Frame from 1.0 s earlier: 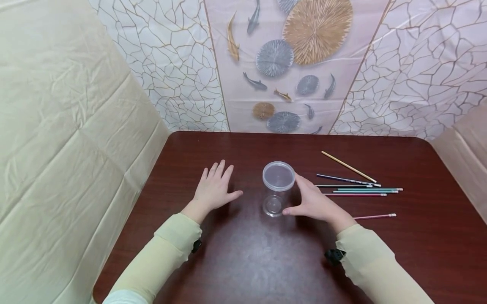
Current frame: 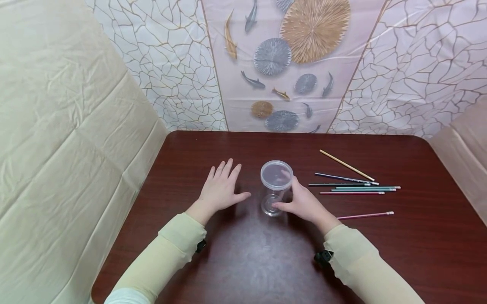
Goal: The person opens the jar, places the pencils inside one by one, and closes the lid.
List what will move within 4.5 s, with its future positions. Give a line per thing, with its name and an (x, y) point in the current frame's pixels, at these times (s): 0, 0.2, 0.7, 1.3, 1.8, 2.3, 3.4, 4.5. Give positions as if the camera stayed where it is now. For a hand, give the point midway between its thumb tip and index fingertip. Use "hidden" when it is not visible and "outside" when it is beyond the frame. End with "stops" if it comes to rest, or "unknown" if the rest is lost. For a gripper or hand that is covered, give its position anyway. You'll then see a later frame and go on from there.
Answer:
clear plastic jar: (274, 193) (273, 193) (273, 194) (271, 196) (260, 192) (256, 194) (258, 199) (260, 204)
round translucent jar lid: (276, 175) (276, 175) (276, 175) (280, 173) (283, 183) (288, 193) (290, 197) (291, 199)
left hand: (250, 179) (255, 182) (275, 185) (280, 183) (275, 186) (278, 192) (281, 197) (286, 201)
right hand: (281, 188) (280, 189) (282, 190) (280, 195) (293, 183) (288, 185) (290, 192) (289, 197)

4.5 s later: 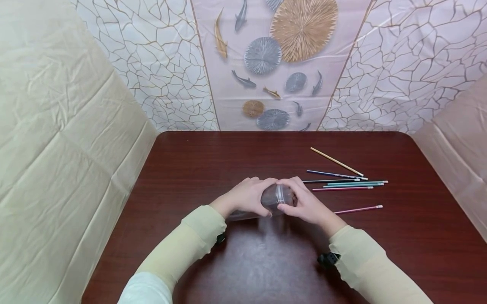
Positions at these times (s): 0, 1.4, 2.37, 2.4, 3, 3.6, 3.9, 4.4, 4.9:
right hand: (282, 194) (285, 185) (287, 189) (287, 189) (287, 194) (285, 190) (284, 181) (285, 183) (286, 189)

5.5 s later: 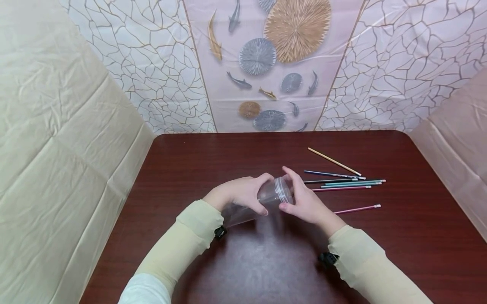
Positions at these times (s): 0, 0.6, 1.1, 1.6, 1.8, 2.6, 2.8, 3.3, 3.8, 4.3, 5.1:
clear plastic jar: (252, 203) (249, 196) (249, 199) (250, 197) (250, 199) (249, 196) (251, 198) (251, 198) (251, 198) (256, 194) (256, 180)
round translucent jar lid: (284, 191) (279, 191) (280, 193) (281, 192) (281, 192) (283, 193) (283, 192) (284, 191) (285, 191) (295, 181) (294, 184)
left hand: (275, 197) (270, 192) (270, 195) (272, 194) (273, 195) (273, 195) (275, 195) (274, 195) (275, 195) (278, 187) (264, 172)
right hand: (286, 184) (282, 182) (282, 187) (284, 185) (282, 187) (284, 186) (284, 186) (291, 177) (284, 184) (294, 178) (295, 183)

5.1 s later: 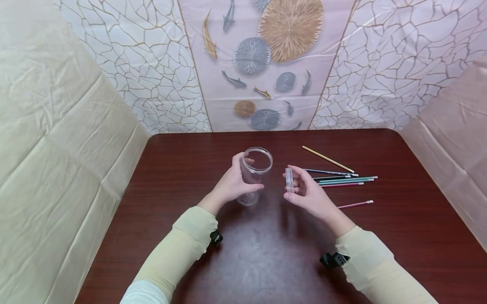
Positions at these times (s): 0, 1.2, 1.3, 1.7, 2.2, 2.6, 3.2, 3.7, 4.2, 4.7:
round translucent jar lid: (289, 182) (294, 193) (295, 195) (302, 210) (298, 224) (296, 228) stops
right hand: (290, 180) (295, 191) (296, 193) (302, 209) (297, 223) (297, 228) (297, 229) (299, 224) (323, 216) (337, 204)

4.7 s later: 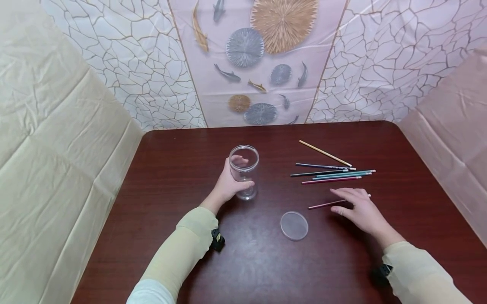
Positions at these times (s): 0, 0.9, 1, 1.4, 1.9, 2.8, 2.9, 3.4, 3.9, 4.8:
pink pencil: (339, 201) (339, 201) (339, 201) (341, 202) (340, 202) (337, 199) (337, 199) (334, 196) (336, 182) (340, 171)
right hand: (334, 200) (331, 204) (330, 203) (330, 202) (330, 202) (328, 198) (327, 197) (329, 192) (336, 178) (343, 162)

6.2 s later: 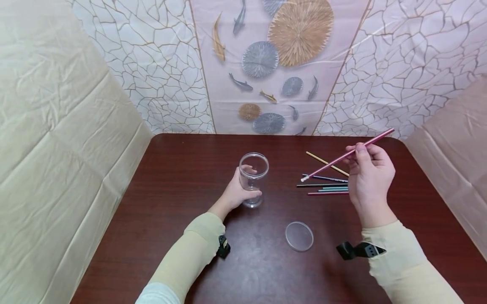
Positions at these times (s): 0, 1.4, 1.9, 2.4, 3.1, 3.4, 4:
pink pencil: (347, 155) (305, 149) (293, 154) (282, 161) (276, 164) (274, 165) (272, 165)
right hand: (362, 145) (320, 141) (307, 146) (298, 153) (295, 153) stops

